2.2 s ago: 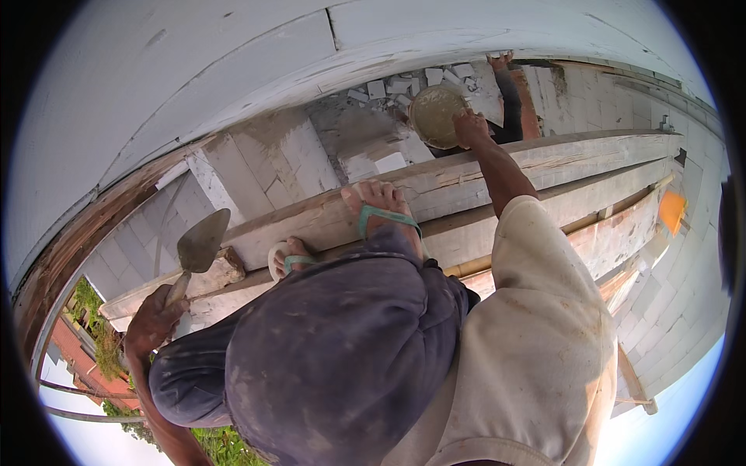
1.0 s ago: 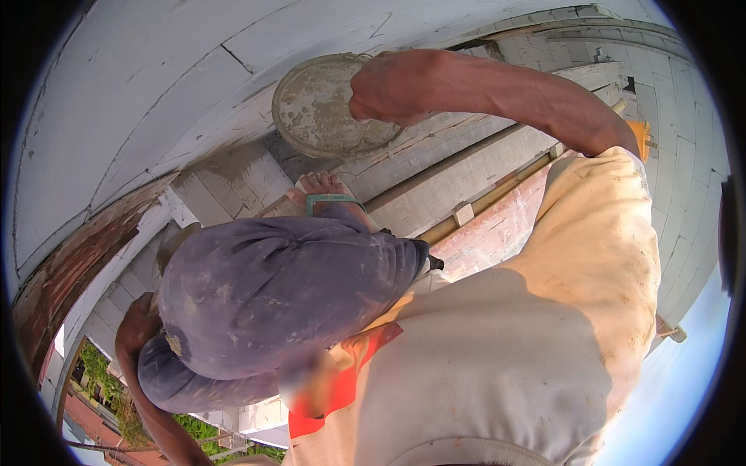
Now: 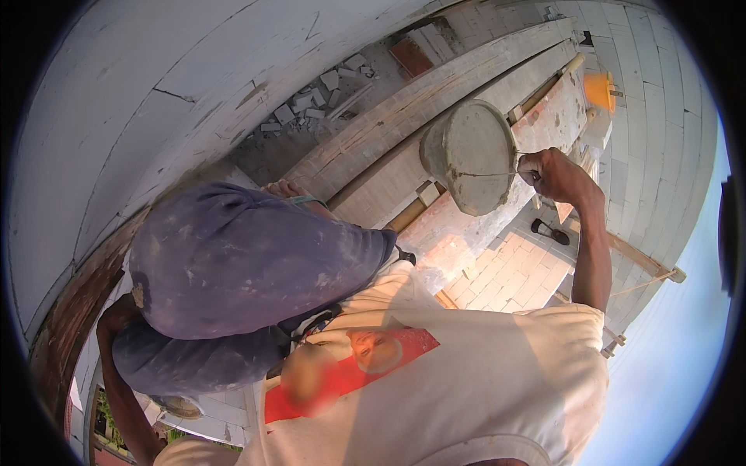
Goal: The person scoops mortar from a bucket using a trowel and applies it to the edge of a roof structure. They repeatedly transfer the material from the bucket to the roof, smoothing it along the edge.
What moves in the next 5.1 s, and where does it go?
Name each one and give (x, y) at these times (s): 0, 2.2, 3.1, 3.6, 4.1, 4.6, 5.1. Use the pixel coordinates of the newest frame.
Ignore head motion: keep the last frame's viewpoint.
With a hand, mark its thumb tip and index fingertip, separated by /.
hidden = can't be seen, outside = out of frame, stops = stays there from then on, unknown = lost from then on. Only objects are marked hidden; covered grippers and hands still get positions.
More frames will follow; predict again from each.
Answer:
steel trowel with wooden handle: hidden (167, 295) (163, 342) (215, 404) (232, 439) (215, 416) (204, 373)
grey mortar bucket with wire handle: (471, 156) (486, 160) stops
grey mortar bucket with wire handle: hidden (341, 106) (280, 113) (198, 191) (190, 301) (212, 314) (203, 347)
left hand: (157, 309)/(150, 301) (169, 345)/(166, 344) (190, 380)/(191, 370) (249, 415)/(263, 412) (255, 450)/(265, 439) (232, 433)/(249, 416) (237, 398)/(238, 369)
right hand: (541, 180)/(539, 177) (371, 103)/(363, 91) (322, 100)/(317, 97) (229, 166)/(227, 159) (213, 291)/(212, 287) (230, 311)/(226, 305) (190, 348)/(200, 327)

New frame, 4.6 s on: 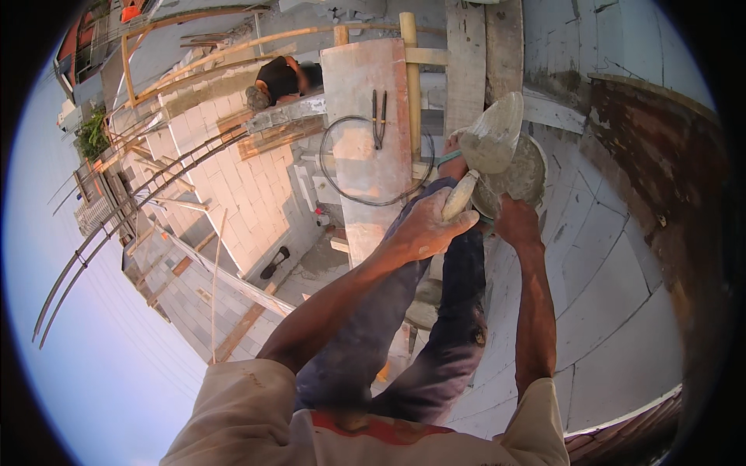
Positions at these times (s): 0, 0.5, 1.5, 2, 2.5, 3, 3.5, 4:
steel trowel with wooden handle: (485, 147) (507, 167) (565, 185) (596, 261) (601, 406) outside (518, 426) (475, 442)
grey mortar bucket with wire handle: (509, 177) (512, 177) (501, 173) (496, 266) (440, 406) (477, 347) (479, 396) (490, 369)
left hand: (479, 212)/(464, 213) (481, 217)/(486, 221) (470, 161)/(466, 145) (441, 264)/(458, 247) (357, 372)/(368, 370) (373, 364)/(383, 358) (381, 407)/(397, 407) (379, 379)/(401, 377)
right hand: (501, 216)/(503, 203) (528, 218)/(521, 211) (542, 184)/(539, 189) (566, 286)/(561, 278) (539, 448)/(567, 409) outside (478, 445)/(500, 425) (463, 460)/(484, 433)

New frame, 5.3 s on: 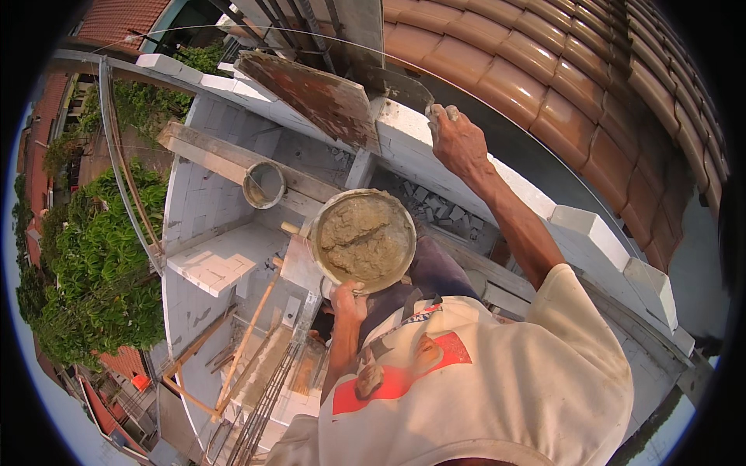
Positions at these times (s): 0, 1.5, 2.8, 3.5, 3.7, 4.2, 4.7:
steel trowel with wooden handle: (413, 96) (412, 214) (404, 220) (400, 252) (399, 251) (401, 232) (430, 114)
right hand: (433, 126)/(436, 112) (445, 231)/(447, 224) (423, 232)/(422, 225) (404, 254)/(407, 244) (403, 258)/(405, 248) (422, 246)/(425, 231) (459, 141)/(463, 133)

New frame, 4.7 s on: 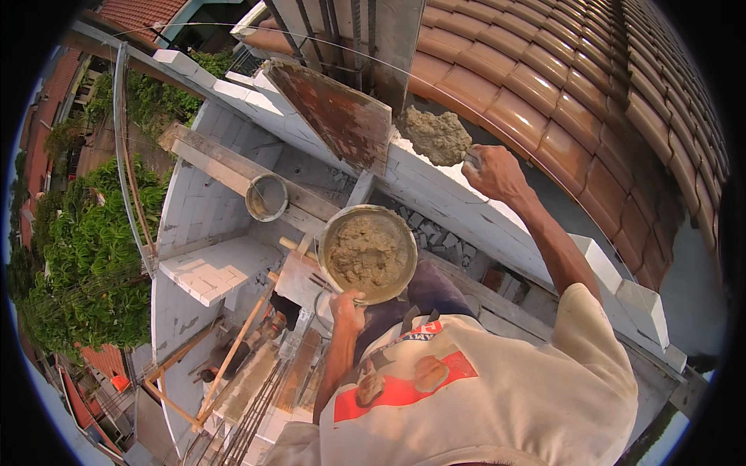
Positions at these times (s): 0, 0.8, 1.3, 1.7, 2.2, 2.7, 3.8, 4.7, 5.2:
steel trowel with wooden handle: (443, 141) (414, 211) (410, 242) (402, 258) (402, 255) (417, 114) (407, 224) (411, 249) (407, 98)
grey mortar bucket with wire handle: (368, 254) (378, 247) (385, 250) (376, 246) (373, 247) (377, 248) (386, 251) (381, 246) (380, 246)
left hand: (357, 296)/(352, 290) (368, 289)/(361, 284) (372, 288)/(365, 282) (371, 288)/(363, 281) (366, 284)/(359, 280) (369, 289)/(365, 280) (377, 287)/(372, 275) (368, 284)/(359, 278) (369, 287)/(365, 280)
right hand: (469, 168)/(472, 160) (445, 226)/(443, 217) (420, 256)/(422, 248) (406, 264)/(405, 255) (424, 267)/(423, 258) (442, 148)/(444, 134) (426, 242)/(420, 232) (441, 263)/(441, 254) (439, 129)/(437, 117)

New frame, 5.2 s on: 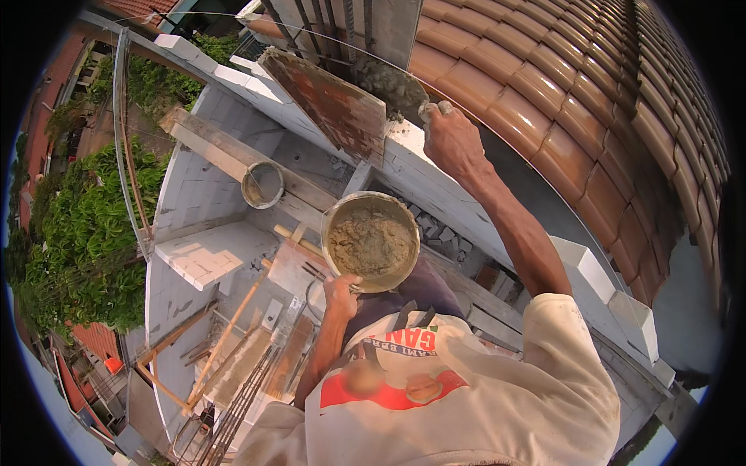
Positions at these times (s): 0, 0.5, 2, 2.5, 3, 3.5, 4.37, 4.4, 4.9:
steel trowel with wooden handle: (402, 93) (426, 202) (393, 256) (413, 232) (395, 94) (419, 205) (401, 260) (399, 260) (395, 250)
right hand: (434, 126)/(432, 114) (461, 224)/(464, 211) (407, 264)/(407, 253) (445, 249)/(447, 247) (420, 116)/(420, 104) (451, 229)/(448, 214) (406, 268)/(403, 252) (404, 269)/(401, 252) (420, 267)/(422, 264)

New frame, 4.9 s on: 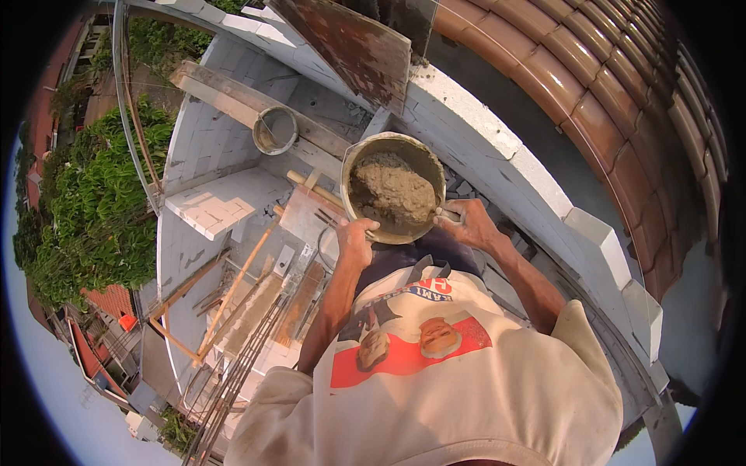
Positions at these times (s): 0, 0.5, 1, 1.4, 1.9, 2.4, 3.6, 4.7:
steel trowel with wooden handle: (415, 200) (437, 46) (450, 171) (436, 168) (421, 206) (425, 197) (445, 157) (424, 196)
grey mortar bucket with wire handle: (393, 188) (387, 190) (391, 196) (411, 177) (414, 178) (408, 168) (406, 174) (415, 163)
left hand: (372, 221)/(362, 210) (367, 221)/(360, 213) (370, 212)/(360, 202) (384, 192)/(376, 178) (375, 193)/(368, 175) (373, 192)/(363, 169) (383, 194)/(372, 180) (371, 185)/(363, 163)
right hand: (442, 222)/(444, 219) (459, 96)/(463, 79) (477, 206)/(479, 188) (453, 197)/(452, 187) (433, 219)/(428, 206) (453, 223)/(456, 218) (468, 188)/(465, 169) (446, 216)/(447, 208)

